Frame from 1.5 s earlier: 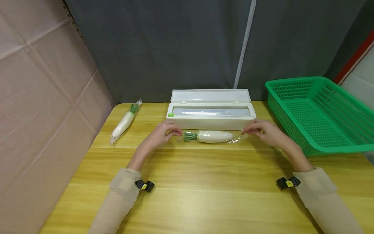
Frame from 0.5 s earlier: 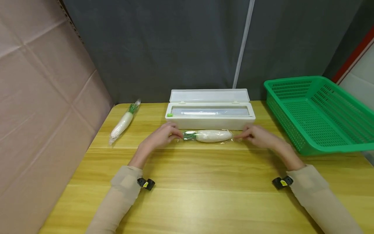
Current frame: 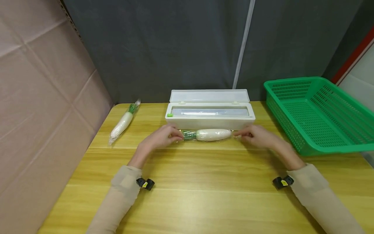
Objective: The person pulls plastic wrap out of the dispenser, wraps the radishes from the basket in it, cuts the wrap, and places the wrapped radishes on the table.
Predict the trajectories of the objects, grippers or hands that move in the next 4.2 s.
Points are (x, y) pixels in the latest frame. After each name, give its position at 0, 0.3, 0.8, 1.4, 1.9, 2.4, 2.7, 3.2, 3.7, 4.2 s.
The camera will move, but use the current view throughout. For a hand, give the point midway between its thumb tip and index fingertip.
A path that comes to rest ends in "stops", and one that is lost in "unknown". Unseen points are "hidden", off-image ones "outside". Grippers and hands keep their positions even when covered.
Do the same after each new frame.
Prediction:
plastic-wrapped white radish: (209, 135) (209, 135) (209, 135) (209, 138) (210, 138) (210, 124) (209, 116) (208, 115) (207, 113) (212, 111)
left hand: (182, 140) (181, 136) (187, 135) (186, 140) (186, 141) (182, 127) (176, 117) (171, 116) (171, 108) (174, 106)
right hand: (239, 136) (241, 131) (233, 135) (234, 141) (236, 139) (240, 125) (241, 118) (238, 117) (240, 116) (250, 112)

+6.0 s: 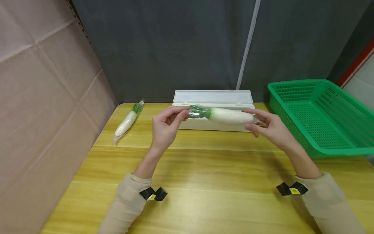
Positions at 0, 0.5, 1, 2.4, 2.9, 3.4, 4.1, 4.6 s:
plastic-wrapped white radish: (223, 116) (226, 121) (225, 116) (204, 106) (192, 104) (178, 105) (164, 109) (156, 114)
left hand: (188, 111) (191, 112) (188, 107) (205, 106) (192, 100) (177, 98) (162, 101) (157, 106)
right hand: (246, 118) (240, 129) (239, 127) (221, 126) (222, 128) (225, 125) (234, 124) (238, 125)

